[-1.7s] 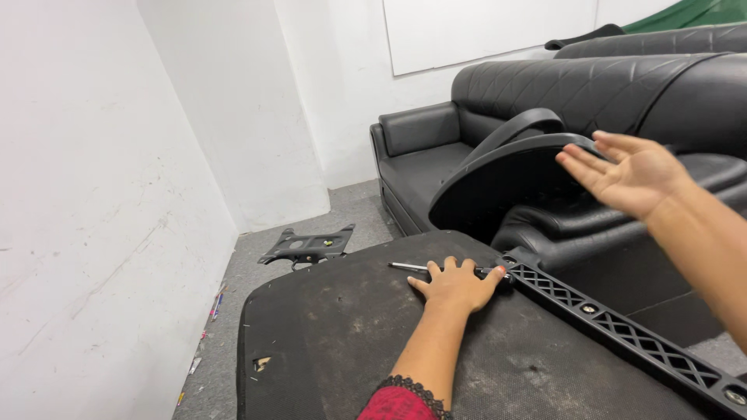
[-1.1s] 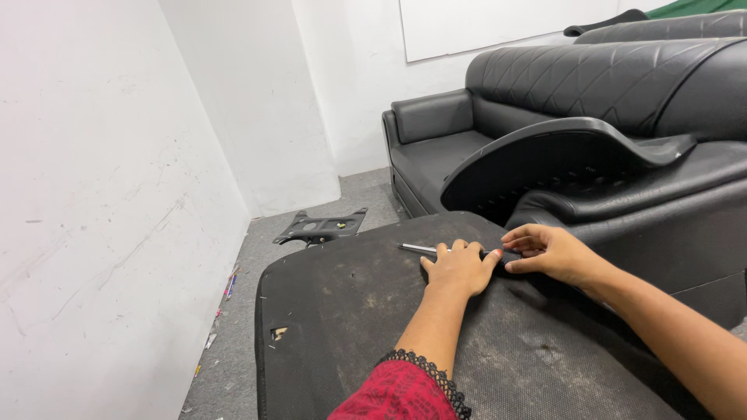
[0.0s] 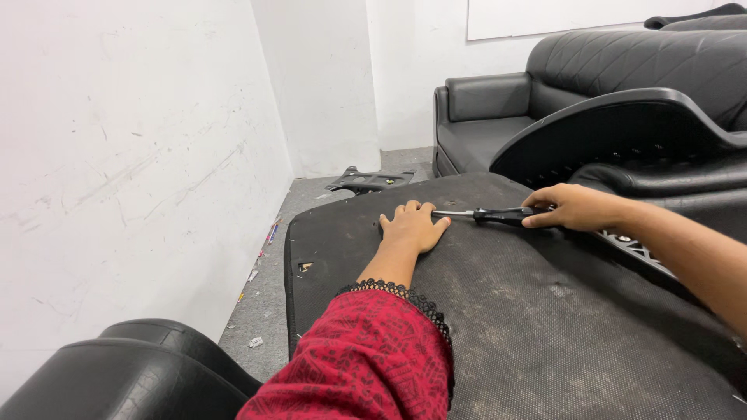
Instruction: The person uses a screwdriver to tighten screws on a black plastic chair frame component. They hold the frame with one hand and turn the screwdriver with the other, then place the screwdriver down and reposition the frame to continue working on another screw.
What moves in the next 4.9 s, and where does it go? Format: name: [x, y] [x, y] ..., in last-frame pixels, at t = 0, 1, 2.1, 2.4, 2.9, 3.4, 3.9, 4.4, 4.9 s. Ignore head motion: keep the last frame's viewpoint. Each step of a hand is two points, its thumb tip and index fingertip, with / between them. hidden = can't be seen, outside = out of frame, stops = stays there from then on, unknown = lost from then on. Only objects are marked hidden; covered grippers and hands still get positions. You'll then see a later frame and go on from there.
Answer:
black-handled screwdriver: [488, 216] [481, 214] outside outside outside outside outside outside outside
black chair seat with armrest: [490, 306] [449, 302] [456, 302] stops
left hand: [449, 221]/[431, 206] [411, 225]/[397, 211] outside/[744, 259] outside outside outside outside outside outside
right hand: [527, 223]/[526, 208] [519, 210]/[512, 205] outside outside outside outside outside outside outside

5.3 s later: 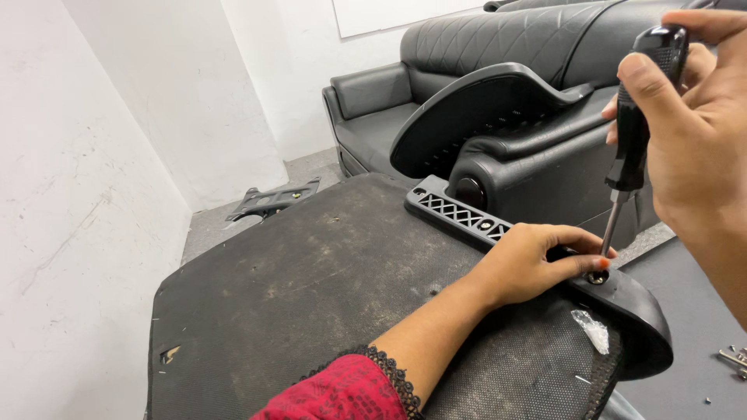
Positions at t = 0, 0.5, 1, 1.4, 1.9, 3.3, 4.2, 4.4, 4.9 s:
black-handled screwdriver: [628, 166] [619, 169] [624, 168] [633, 172] [643, 175] [632, 171] [654, 168] [655, 169] [634, 165]
left hand: [600, 266]/[607, 253] [595, 255]/[612, 249] [607, 265]/[609, 259] [598, 267]/[603, 264] [580, 266]/[601, 262] [574, 264]/[596, 258] [595, 299]/[595, 261] stops
right hand: [639, 73]/[674, 35] [612, 67]/[655, 40] [622, 64]/[658, 47] [623, 92]/[663, 53] [672, 74]/[670, 57] [630, 64]/[667, 43] [701, 58]/[707, 40] [696, 55]/[698, 42] [679, 58]/[671, 22]

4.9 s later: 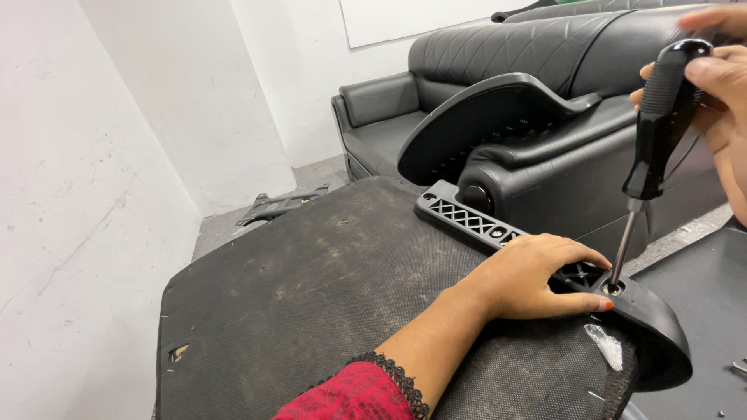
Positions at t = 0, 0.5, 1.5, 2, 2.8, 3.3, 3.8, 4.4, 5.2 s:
black-handled screwdriver: [645, 175] [636, 176] [644, 177] [617, 173] [611, 172] [610, 173] [610, 177] [628, 172] [639, 172]
left hand: [605, 309]/[601, 272] [608, 305]/[602, 271] [601, 293]/[599, 269] [598, 284]/[595, 265] stops
right hand: [692, 69]/[683, 32] [673, 64]/[668, 31] [634, 59]/[663, 43] [629, 59]/[615, 47] [590, 64]/[606, 48] [609, 69]/[622, 34] [582, 82]/[600, 56] [608, 74]/[632, 53] [625, 72]/[646, 53]

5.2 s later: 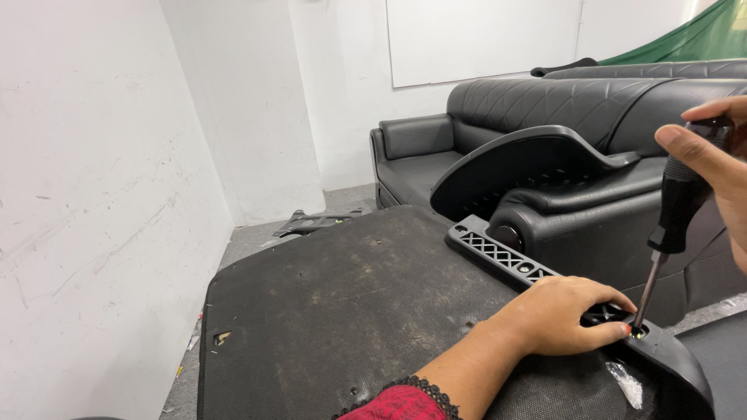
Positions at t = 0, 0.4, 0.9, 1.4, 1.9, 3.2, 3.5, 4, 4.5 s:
black-handled screwdriver: [671, 231] [663, 230] [670, 229] [660, 226] [659, 227] [664, 227] [671, 229] [657, 226] [667, 222]
right hand: [663, 139]/[683, 123] [697, 137]/[677, 121] [660, 143]/[691, 124] [697, 134]/[677, 113] [670, 140]/[678, 124] [695, 140]/[692, 108] [666, 137]/[684, 122] [676, 142]/[673, 120] [705, 134]/[688, 113]

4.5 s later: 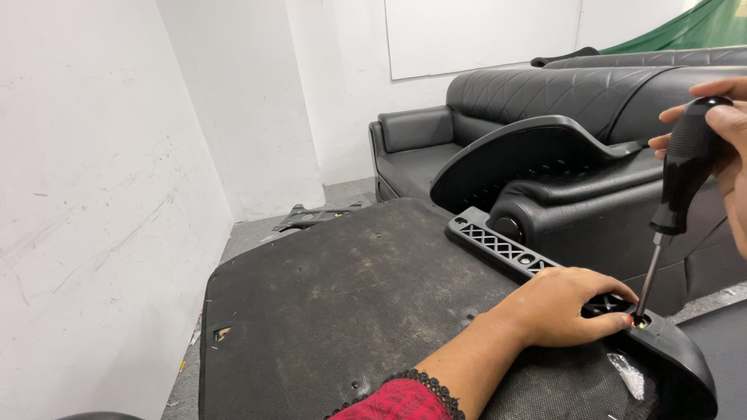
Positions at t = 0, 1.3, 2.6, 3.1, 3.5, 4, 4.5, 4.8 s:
black-handled screwdriver: [671, 212] [676, 213] [682, 216] [672, 214] [672, 214] [667, 212] [658, 212] [652, 213]
right hand: [711, 121]/[694, 100] [704, 118]/[705, 95] [673, 121]/[700, 109] [690, 125]/[692, 99] [678, 121]/[701, 94] [660, 129]/[688, 97] [653, 140]/[684, 88] [647, 145]/[670, 94]

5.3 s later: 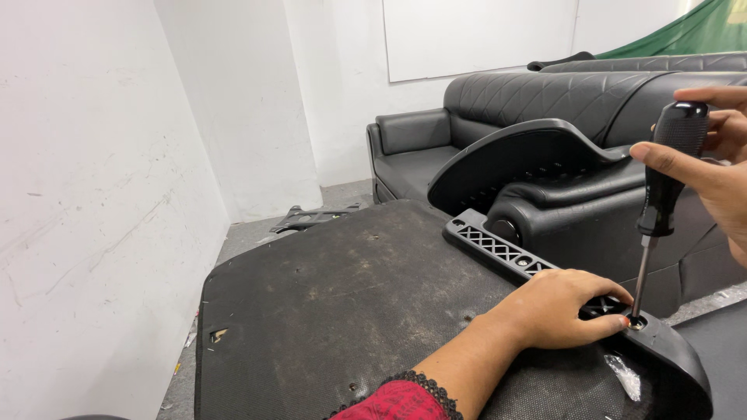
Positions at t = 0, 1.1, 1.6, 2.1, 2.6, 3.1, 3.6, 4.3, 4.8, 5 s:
black-handled screwdriver: [657, 217] [661, 218] [652, 214] [628, 216] [622, 212] [605, 213] [611, 214] [618, 219] [593, 215] [584, 216]
black chair seat with armrest: [409, 324] [409, 327] [399, 328] [389, 330] [387, 330] [387, 331] [385, 332] [384, 335] [373, 330] [368, 333]
left hand: [624, 327]/[624, 307] [612, 324]/[623, 306] [601, 323]/[610, 304] [588, 321]/[598, 301] [583, 319]/[591, 300] [586, 319]/[591, 300] [583, 320]/[590, 300] [593, 332]/[590, 309] [580, 327]/[566, 299] [575, 329]/[564, 299]
right hand: [641, 155]/[680, 106] [646, 148]/[683, 117] [663, 141]/[682, 94] [622, 139]/[646, 108] [605, 135]/[631, 106] [595, 136]/[613, 96] [595, 146]/[621, 106] [604, 149]/[635, 115] [592, 146]/[602, 105] [572, 157]/[589, 108]

